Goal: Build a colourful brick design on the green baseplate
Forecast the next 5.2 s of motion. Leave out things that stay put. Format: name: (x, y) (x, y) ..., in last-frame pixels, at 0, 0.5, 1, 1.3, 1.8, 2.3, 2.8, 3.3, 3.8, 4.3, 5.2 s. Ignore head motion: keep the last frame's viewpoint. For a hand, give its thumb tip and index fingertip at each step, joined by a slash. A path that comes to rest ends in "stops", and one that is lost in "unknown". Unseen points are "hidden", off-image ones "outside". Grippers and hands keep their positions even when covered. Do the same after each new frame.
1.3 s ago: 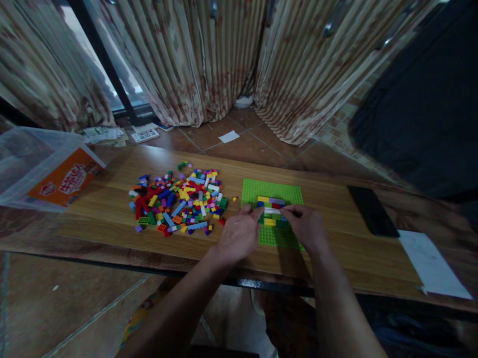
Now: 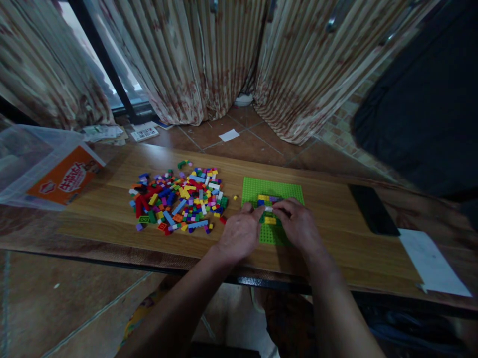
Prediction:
left hand: (259, 222)/(266, 209) (258, 223)/(266, 210) (260, 223)/(266, 211) (258, 223)/(265, 211) (262, 224)/(264, 212) (266, 228)/(263, 217) (263, 228)/(264, 220) (246, 211)/(251, 208) (156, 209)/(164, 205) (159, 230)/(168, 223) (174, 216)/(178, 210)
right hand: (275, 208)/(271, 212) (275, 209)/(272, 213) (282, 208)/(284, 209) (281, 209)/(282, 210) (281, 211)/(283, 212) (281, 213)/(283, 214) (282, 210)/(284, 212) (280, 202)/(284, 208) (282, 193)/(285, 195) (267, 191)/(269, 193) (290, 189)/(291, 191)

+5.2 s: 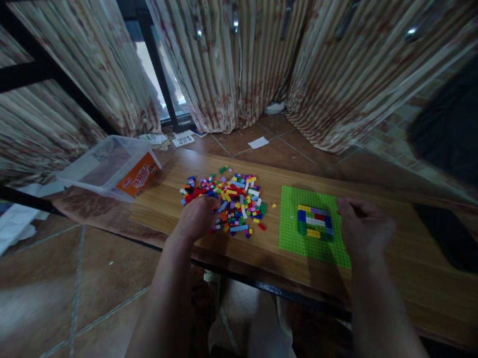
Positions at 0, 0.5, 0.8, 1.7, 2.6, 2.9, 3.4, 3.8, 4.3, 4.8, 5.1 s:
orange brick: hidden hidden hidden (290, 219) (313, 222) (313, 223) (313, 225) (312, 225) (312, 224) (317, 225) (317, 225)
left hand: (217, 215)/(219, 210) (222, 220)/(226, 213) (221, 213)/(220, 212) (287, 226)/(293, 212) (293, 234)/(299, 221) (296, 241)/(308, 221) (295, 243)/(307, 223) (298, 246)/(305, 224) (297, 246)/(305, 223) (299, 242)/(310, 224) (301, 242)/(310, 224)
right hand: (340, 201)/(338, 203) (334, 200)/(332, 203) (333, 201)/(332, 203) (293, 223)/(286, 215) (314, 225)/(310, 222) (315, 226)/(309, 223) (313, 223)/(307, 223) (310, 223)/(305, 223) (311, 224)/(306, 221) (320, 221)/(327, 212) (317, 223)/(322, 212)

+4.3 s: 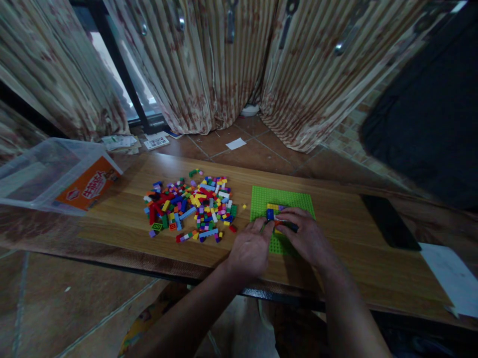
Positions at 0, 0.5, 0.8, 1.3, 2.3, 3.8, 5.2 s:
left hand: (267, 245)/(274, 222) (268, 241)/(278, 223) (270, 241)/(278, 223) (272, 238)/(276, 225) (261, 245)/(274, 221) (190, 189)/(192, 185) (189, 192)/(193, 188)
right hand: (278, 223)/(274, 220) (287, 219)/(293, 209) (285, 221)/(289, 210) (285, 221)/(293, 206) (311, 203)/(313, 202) (252, 202)/(245, 202) (237, 213)/(233, 213)

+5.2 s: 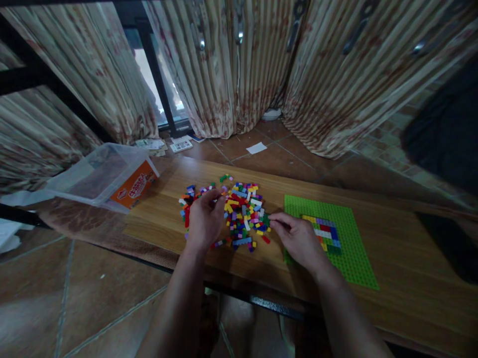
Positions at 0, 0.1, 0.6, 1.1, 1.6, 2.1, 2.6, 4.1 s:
small red brick: (266, 239) (266, 239) (265, 239) (266, 233) (267, 230) (265, 229) (268, 220) (304, 215)
left hand: (226, 198)/(228, 193) (223, 197)/(226, 192) (220, 196)/(222, 191) (226, 206)/(231, 200) (210, 212)/(217, 204) (230, 210)/(236, 216) (268, 225)/(272, 222) (269, 220)/(269, 222)
right hand: (272, 222)/(266, 221) (272, 224)/(267, 222) (265, 239)/(265, 241) (267, 234)/(265, 237) (270, 231)/(265, 233) (269, 231)/(262, 230) (273, 223)/(269, 218) (308, 213)/(304, 216)

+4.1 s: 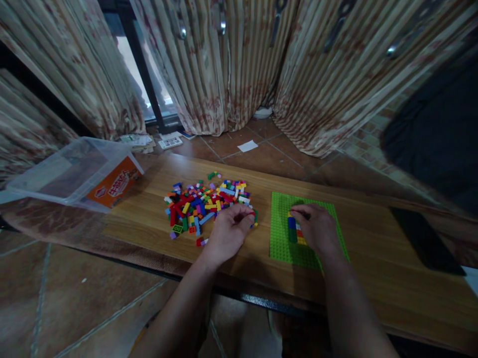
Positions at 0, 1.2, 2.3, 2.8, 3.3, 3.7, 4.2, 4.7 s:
small red brick: (252, 213) (259, 218) (311, 211) (297, 212) stops
left hand: (255, 218)/(256, 219) (261, 221)/(263, 224) (280, 226)/(279, 228) (280, 227)/(277, 227) (276, 228)/(276, 227) (273, 227)/(273, 226) (223, 200)/(223, 198) (223, 217)/(232, 212)
right hand: (294, 210)/(290, 213) (303, 207)/(302, 203) (313, 210)/(308, 211) (297, 211)/(293, 212) (296, 211)/(291, 213) (295, 212)/(291, 213) (309, 205)/(304, 204) (250, 224)/(244, 219)

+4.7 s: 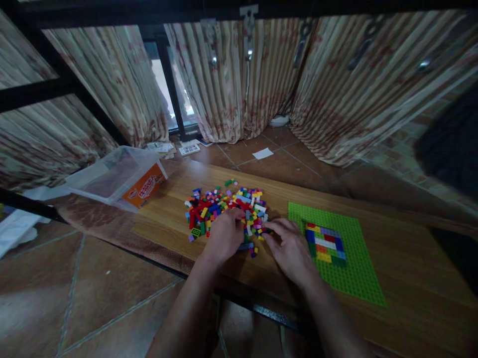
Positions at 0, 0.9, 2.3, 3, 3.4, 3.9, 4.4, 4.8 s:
small red brick: hidden (276, 231) (309, 225) stops
small yellow brick: hidden hidden hidden hidden hidden (281, 232) (280, 235) (273, 239)
left hand: (239, 223)/(248, 219) (277, 231)/(269, 237) (268, 221)/(265, 230) (269, 221)/(265, 231) (268, 223)/(265, 233) (284, 232)/(282, 240) (272, 230)/(273, 241) (208, 209)/(212, 208)
right hand: (266, 233)/(260, 226) (275, 233)/(272, 232) (312, 224)/(310, 229) (312, 224)/(309, 229) (328, 225)/(325, 224) (287, 238)/(284, 228) (282, 237)/(279, 235) (275, 241)/(272, 241)

